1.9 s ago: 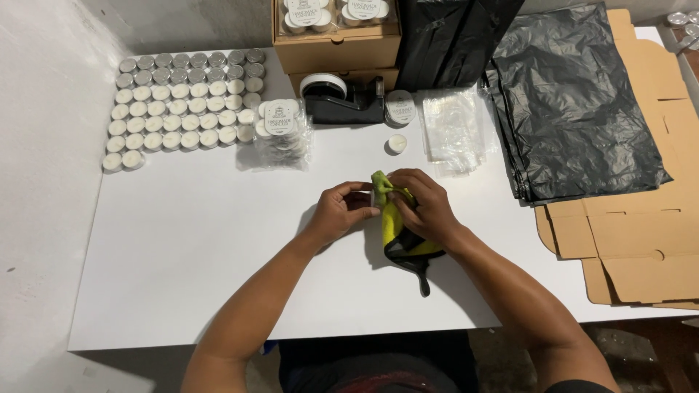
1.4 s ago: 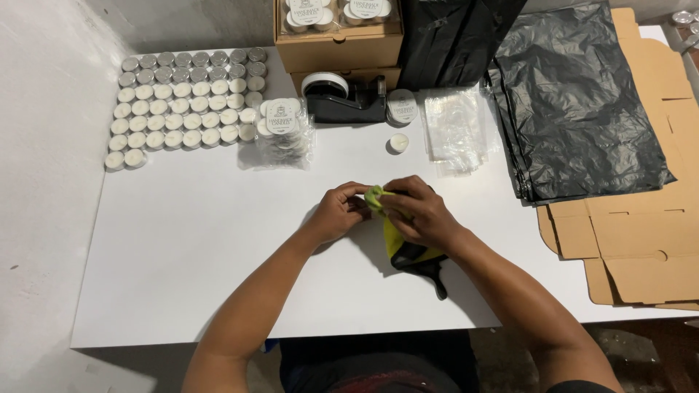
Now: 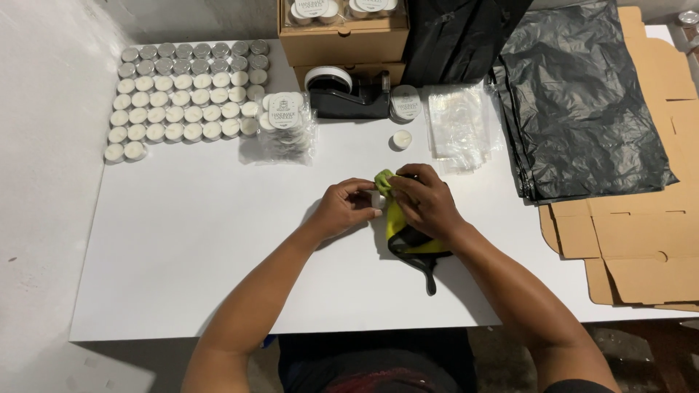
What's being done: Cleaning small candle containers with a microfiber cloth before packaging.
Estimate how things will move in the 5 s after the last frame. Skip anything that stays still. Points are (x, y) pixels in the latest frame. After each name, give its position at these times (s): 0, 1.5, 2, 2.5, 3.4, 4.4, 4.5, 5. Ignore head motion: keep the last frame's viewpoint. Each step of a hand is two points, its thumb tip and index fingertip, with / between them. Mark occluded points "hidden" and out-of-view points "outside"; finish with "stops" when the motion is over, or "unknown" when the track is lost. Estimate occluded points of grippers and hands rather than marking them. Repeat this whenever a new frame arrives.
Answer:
right hand: (400, 190)/(390, 182) (396, 198)/(385, 193) (390, 205)/(382, 198) (393, 194)/(388, 186) (391, 202)/(387, 192) (394, 207)/(380, 203) (398, 204)/(386, 199) (396, 205)/(394, 185)

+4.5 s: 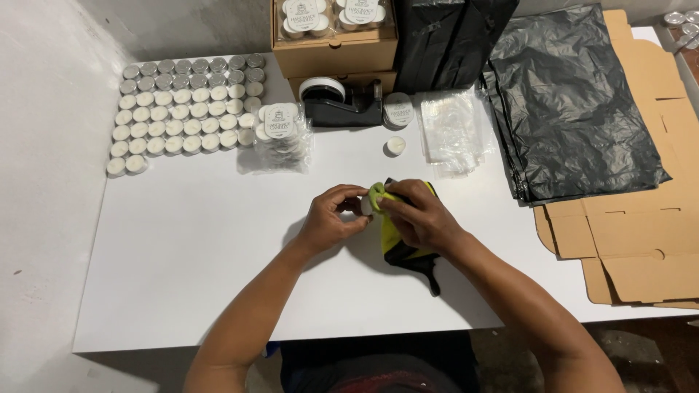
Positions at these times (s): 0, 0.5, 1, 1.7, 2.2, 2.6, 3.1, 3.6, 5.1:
right hand: (391, 208)/(378, 204) (389, 209)/(386, 190) (387, 207)/(383, 196) (384, 204)/(380, 192) (384, 213)/(380, 203) (385, 210)/(378, 201) (385, 215)/(377, 204) (388, 205)/(381, 194) (382, 215)/(374, 202)

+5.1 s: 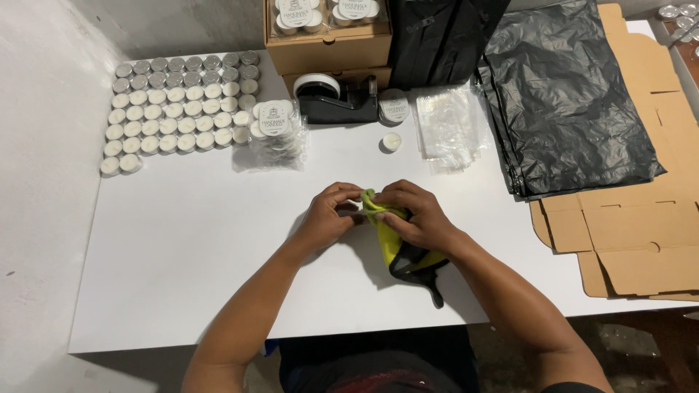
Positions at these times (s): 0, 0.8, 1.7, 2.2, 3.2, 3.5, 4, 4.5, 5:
yellow and black microfiber cloth: (404, 249) (413, 248) (434, 229) (432, 230) (429, 230) (424, 233) (423, 234) (407, 229) (408, 233)
white tealight candle in metal cup: (364, 205) (366, 191) (370, 143) stops
white tealight candle in metal cup: (129, 164) (129, 164) (129, 164) (129, 164) (200, 187) (286, 196) (350, 190) (367, 188) (367, 191)
left hand: (369, 222)/(368, 195) (370, 205)/(367, 180) (372, 155)/(363, 130) (303, 198)/(297, 196) (215, 195)/(201, 183) (297, 202)/(292, 188) (357, 198)/(357, 174) (370, 199)/(369, 176) (370, 207)/(370, 186)
right hand: (379, 211)/(371, 198) (386, 211)/(380, 201) (412, 187)/(408, 176) (413, 186)/(407, 176) (410, 188)/(406, 178) (402, 191)/(399, 182) (403, 197)/(397, 178) (389, 194)/(382, 182) (391, 196)/(382, 184)

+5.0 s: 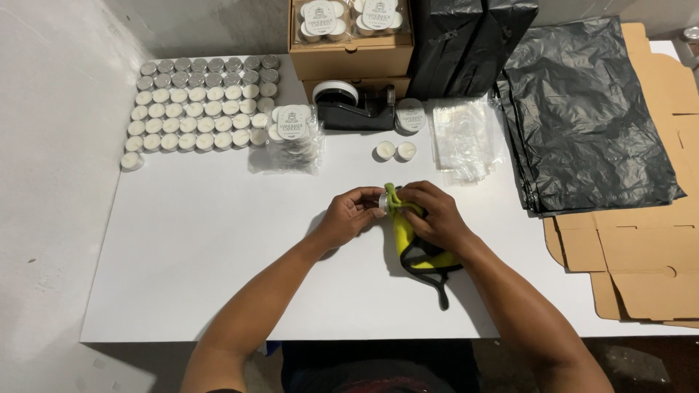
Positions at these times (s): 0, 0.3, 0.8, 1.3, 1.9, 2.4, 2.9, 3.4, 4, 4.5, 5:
right hand: (404, 206)/(396, 194) (405, 211)/(395, 201) (405, 216)/(393, 203) (403, 213)/(390, 197) (403, 205)/(387, 194) (399, 220)/(383, 209) (399, 209)/(382, 196) (399, 221)/(379, 209) (400, 218)/(383, 208) (399, 216)/(381, 206) (399, 211)/(381, 203)

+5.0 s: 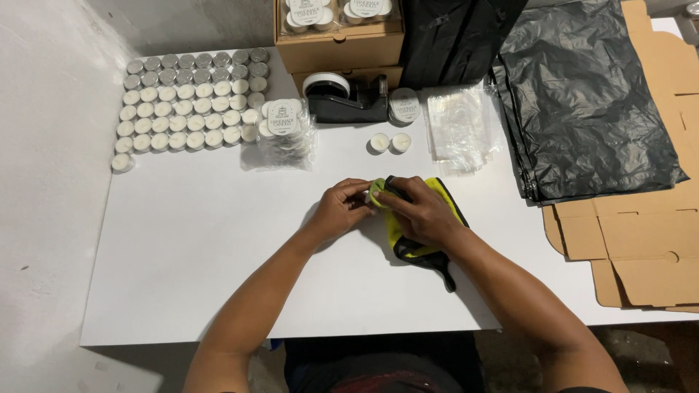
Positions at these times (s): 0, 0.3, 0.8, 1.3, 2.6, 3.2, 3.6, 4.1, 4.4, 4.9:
right hand: (395, 205)/(376, 197) (398, 204)/(381, 194) (390, 217)/(380, 207) (392, 201)/(389, 187) (396, 194)/(399, 182) (391, 210)/(387, 199) (397, 207)/(387, 198) (393, 214)/(392, 196) (392, 218)/(392, 201) (395, 205)/(396, 192)

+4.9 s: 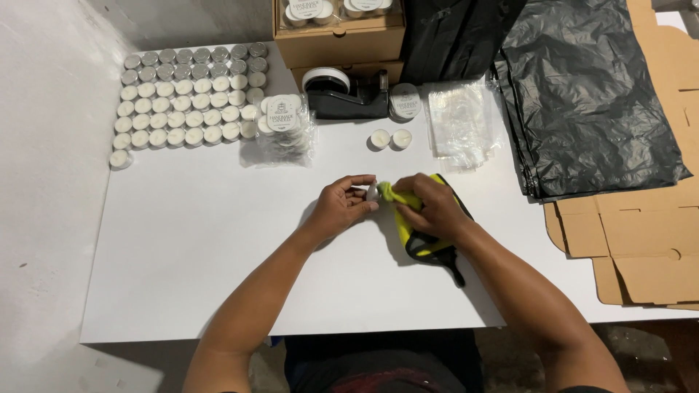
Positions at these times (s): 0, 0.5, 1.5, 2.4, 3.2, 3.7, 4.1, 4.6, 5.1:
right hand: (396, 201)/(396, 189) (397, 203)/(398, 191) (396, 211)/(395, 197) (396, 212)/(393, 198) (399, 205)/(399, 191) (397, 205)/(398, 192) (397, 214)/(395, 200) (396, 205)/(396, 190) (393, 219)/(392, 206)

